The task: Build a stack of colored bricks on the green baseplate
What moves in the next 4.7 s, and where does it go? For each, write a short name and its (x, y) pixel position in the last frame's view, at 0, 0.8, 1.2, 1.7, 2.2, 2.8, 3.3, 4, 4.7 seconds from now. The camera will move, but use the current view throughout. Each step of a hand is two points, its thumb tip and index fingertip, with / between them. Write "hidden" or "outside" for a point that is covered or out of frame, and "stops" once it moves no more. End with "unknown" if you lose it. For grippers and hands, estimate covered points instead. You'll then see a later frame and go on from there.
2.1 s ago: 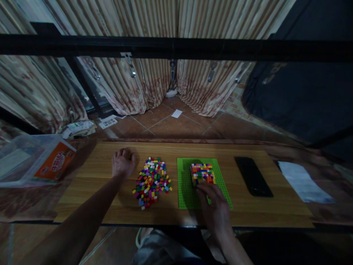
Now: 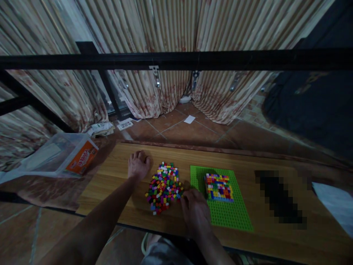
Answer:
small yellow brick: (182, 197) (218, 188) (218, 187) (220, 186) hidden hidden hidden hidden hidden
right hand: (185, 197)/(182, 199) (222, 192)/(216, 188) (221, 190)/(217, 187) (226, 187)/(230, 180) (222, 186)/(225, 178) (197, 194)/(187, 186) (184, 190)/(178, 193) (184, 191)/(179, 194) (194, 195)/(187, 195)

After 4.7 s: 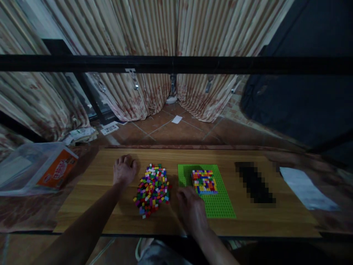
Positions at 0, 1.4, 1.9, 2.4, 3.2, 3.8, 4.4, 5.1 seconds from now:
small blue brick: hidden hidden hidden hidden hidden hidden (209, 193) (215, 184)
right hand: (182, 193)/(176, 194) (205, 185)/(202, 189) (205, 183)/(207, 186) (214, 186)/(213, 189) (169, 204)/(163, 200) (175, 199)/(170, 197) (212, 196)/(208, 192) (218, 186)/(213, 185)

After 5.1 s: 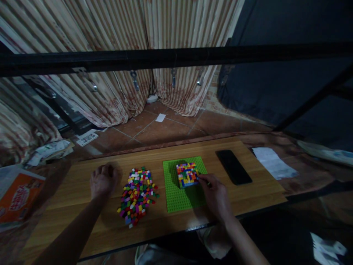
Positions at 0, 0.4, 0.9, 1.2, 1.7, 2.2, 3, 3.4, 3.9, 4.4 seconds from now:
left hand: (116, 170)/(111, 167) (116, 170)/(111, 167) (115, 170)/(111, 167) (113, 170)/(111, 167) (150, 190)/(157, 186) (159, 186)/(163, 188) (185, 178)/(188, 179) (184, 182)/(188, 181) (179, 188)/(185, 179) (143, 187)/(148, 185)
right hand: (200, 179)/(197, 178) (198, 175)/(198, 175) (196, 175)/(198, 175) (206, 170)/(203, 173) (206, 165)/(201, 167) stops

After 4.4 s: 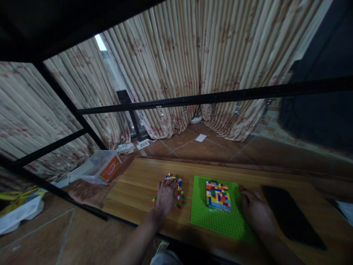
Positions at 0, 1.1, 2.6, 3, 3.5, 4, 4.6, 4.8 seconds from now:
left hand: (174, 188)/(178, 189) (205, 196)/(210, 194) (208, 200)/(215, 196) (202, 197)/(209, 192) (171, 192)/(180, 188) (179, 191)/(185, 190) (207, 196)/(212, 193) (208, 196)/(212, 193)

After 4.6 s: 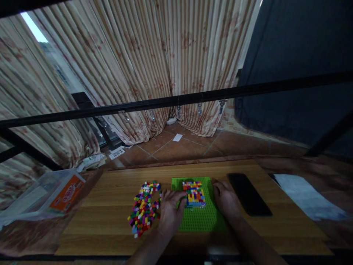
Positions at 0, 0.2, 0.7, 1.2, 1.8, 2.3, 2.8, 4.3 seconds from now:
small green brick: (186, 197) (187, 195) (187, 196) (183, 190) (186, 191) (185, 191) hidden hidden
left hand: (184, 199)/(188, 195) (186, 199)/(189, 194) (185, 199)/(189, 194) (181, 193)/(180, 186) (185, 193)/(184, 186) (184, 191)/(183, 186) (155, 207)/(159, 203) (184, 197)/(186, 196)

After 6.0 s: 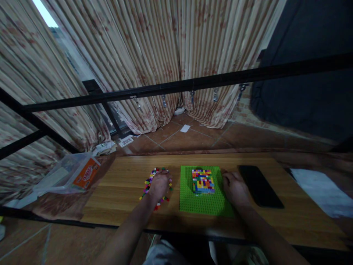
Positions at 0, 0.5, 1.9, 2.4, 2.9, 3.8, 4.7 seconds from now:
left hand: (170, 180)/(172, 184) (172, 179)/(174, 182) (193, 185)/(194, 187) (192, 185)/(195, 186) (193, 184)/(195, 187) (193, 181)/(194, 187) (167, 185)/(171, 185)

